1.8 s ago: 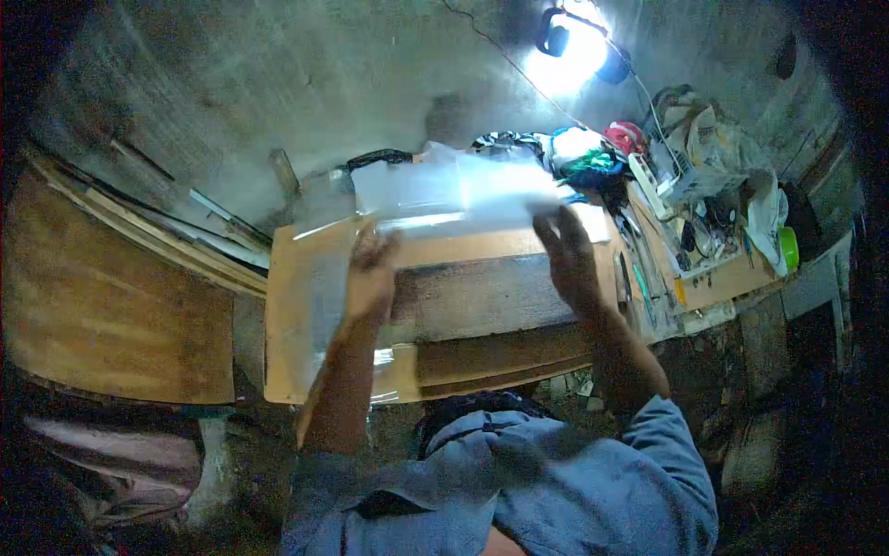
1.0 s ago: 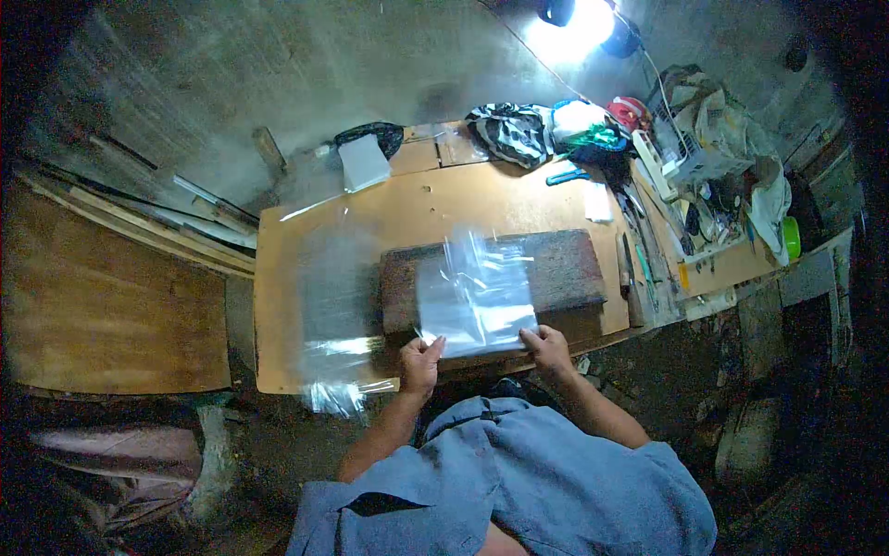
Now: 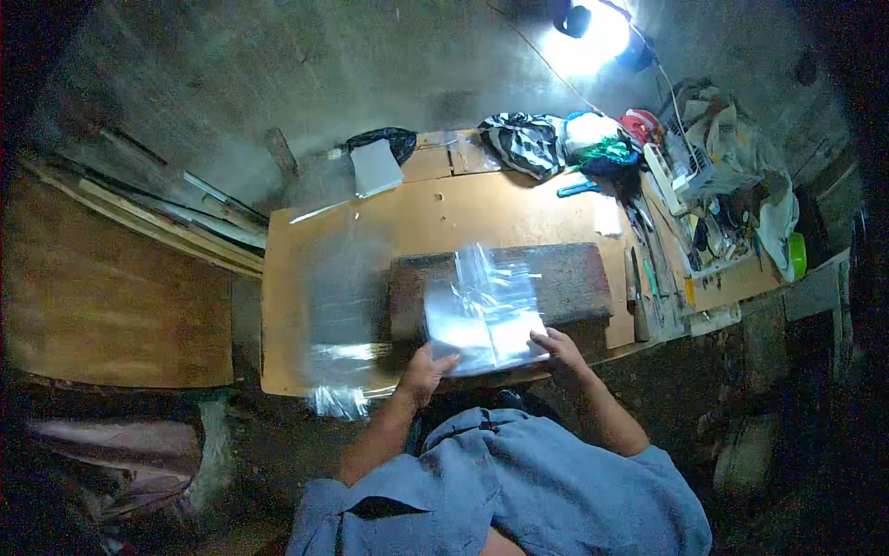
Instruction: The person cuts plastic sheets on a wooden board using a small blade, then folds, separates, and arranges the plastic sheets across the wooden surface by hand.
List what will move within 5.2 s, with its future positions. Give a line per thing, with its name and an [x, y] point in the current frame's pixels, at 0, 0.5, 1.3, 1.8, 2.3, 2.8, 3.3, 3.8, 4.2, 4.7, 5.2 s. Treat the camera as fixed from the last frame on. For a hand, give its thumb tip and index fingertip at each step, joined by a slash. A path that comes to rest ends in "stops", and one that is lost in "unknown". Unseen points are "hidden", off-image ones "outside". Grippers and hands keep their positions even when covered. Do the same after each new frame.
large stack of clear plastic sheets: [483, 314] [489, 315] [336, 323] [274, 389] [278, 382] [284, 390] [285, 393] [285, 399] [276, 383] [289, 395] [290, 400]
left hand: [458, 355]/[457, 343] [452, 354]/[457, 346] [297, 390]/[299, 381] [259, 439]/[239, 422] [263, 435]/[255, 418] [271, 442]/[255, 417] [244, 442]/[259, 430] [238, 427]/[258, 425] [232, 415]/[251, 405] [236, 424]/[255, 421] [249, 447]/[265, 434]
right hand: [532, 334]/[529, 333] [537, 332]/[535, 316] [405, 224]/[411, 199] [375, 194]/[377, 169] [384, 183]/[376, 171] [378, 186]/[377, 176] [384, 179]/[373, 172] [376, 185]/[356, 184] [377, 184]/[353, 179] [381, 185]/[350, 179] [388, 186]/[377, 177]

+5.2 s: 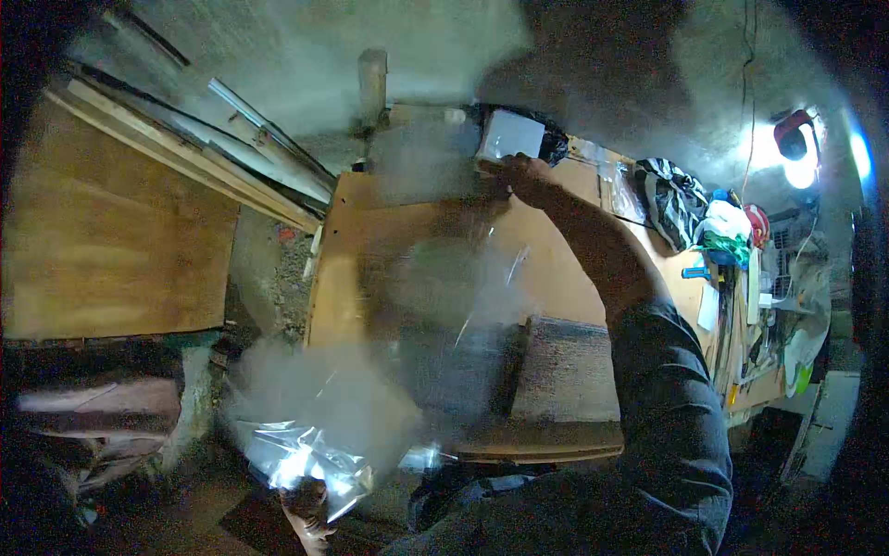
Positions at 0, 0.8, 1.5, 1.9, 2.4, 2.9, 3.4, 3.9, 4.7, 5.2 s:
large stack of clear plastic sheets: [322, 424] [327, 401] [493, 306] [475, 314] [491, 152] stops
small white stack of folded plastic: [510, 147] [624, 194] [618, 204] stops
clear plastic sheet: hidden hidden hidden hidden hidden hidden hidden [468, 398] [573, 433] [625, 427]
left hand: [291, 511]/[303, 484] [332, 509]/[304, 476] [475, 395]/[459, 323] [481, 375]/[440, 304] [420, 419]/[377, 364] [446, 445]/[424, 416] [432, 412]/[432, 400] [425, 419]/[424, 414] [566, 500]/[588, 492] [575, 481]/[554, 435]
right hand: [506, 181]/[492, 163] [637, 225]/[621, 205] [637, 267]/[556, 278] [560, 342]/[548, 290] [574, 171]/[594, 141] [600, 403]/[599, 381] [620, 446]/[617, 428] [634, 452]/[631, 438] [613, 420]/[589, 430] [673, 433]/[678, 396]

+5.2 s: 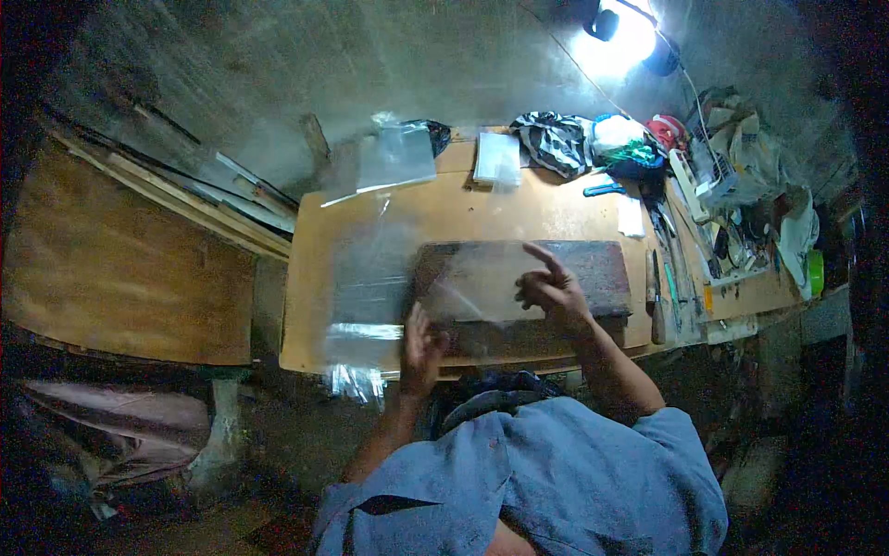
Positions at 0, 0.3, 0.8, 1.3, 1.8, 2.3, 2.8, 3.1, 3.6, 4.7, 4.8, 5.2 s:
clear plastic sheet: [479, 285] [511, 282] [523, 286] [531, 293] [533, 298] [519, 281] stops
clear plastic sheet: hidden hidden hidden hidden hidden hidden hidden hidden [378, 289] [438, 305] [446, 310] [476, 311]
left hand: [437, 334]/[425, 306] [466, 311]/[471, 308] [480, 329]/[478, 328] [472, 334]/[468, 331] [473, 339]/[461, 331] [404, 329]/[391, 308] [373, 320]/[370, 312] [367, 309]/[352, 296] [354, 302]/[348, 302] [431, 363]/[429, 356] [444, 373]/[442, 366] [435, 336]/[429, 311]
right hand: [530, 279]/[526, 248] [555, 263]/[553, 252] [557, 322]/[568, 303] [557, 337]/[577, 316] [558, 340]/[579, 321] [592, 338]/[602, 329] [596, 331]/[603, 321] [595, 329]/[601, 319] [593, 327]/[599, 318] [493, 299]/[477, 308] [493, 300]/[481, 306] [515, 302]/[506, 300]

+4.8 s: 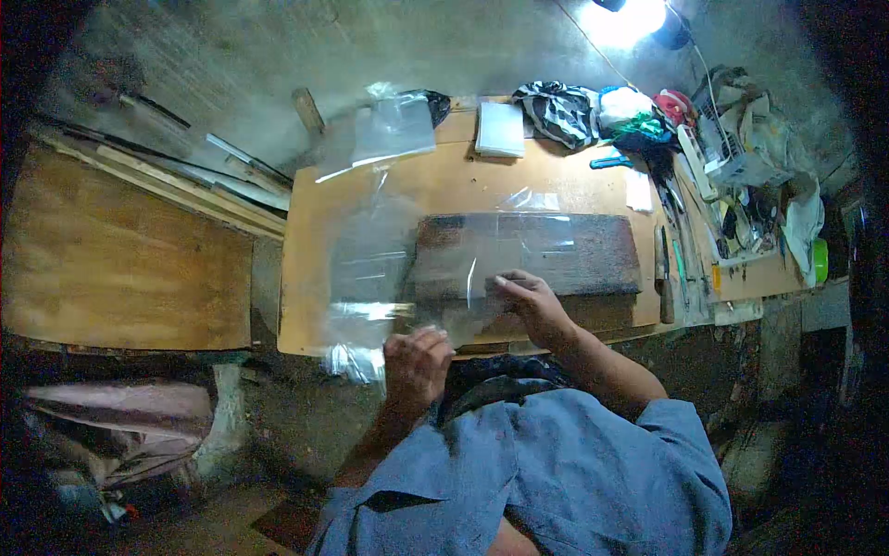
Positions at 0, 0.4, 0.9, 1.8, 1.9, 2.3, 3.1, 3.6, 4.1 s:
clear plastic sheet: [451, 288] [488, 290] [559, 261] [530, 266] stops
left hand: [451, 355]/[448, 349] [441, 316]/[432, 289] [481, 242]/[485, 244] [492, 285]/[482, 272] [490, 284]/[478, 268] [488, 306]/[474, 285] [486, 328]/[460, 295] [396, 298]/[384, 278] [383, 288]/[374, 279]
right hand: [501, 277]/[488, 283] [527, 281]/[517, 278] [625, 242]/[604, 211] [565, 278]/[570, 269] [567, 280]/[575, 271] [570, 305]/[585, 295] [560, 330]/[562, 316] [567, 327]/[571, 318] [566, 325]/[568, 316]

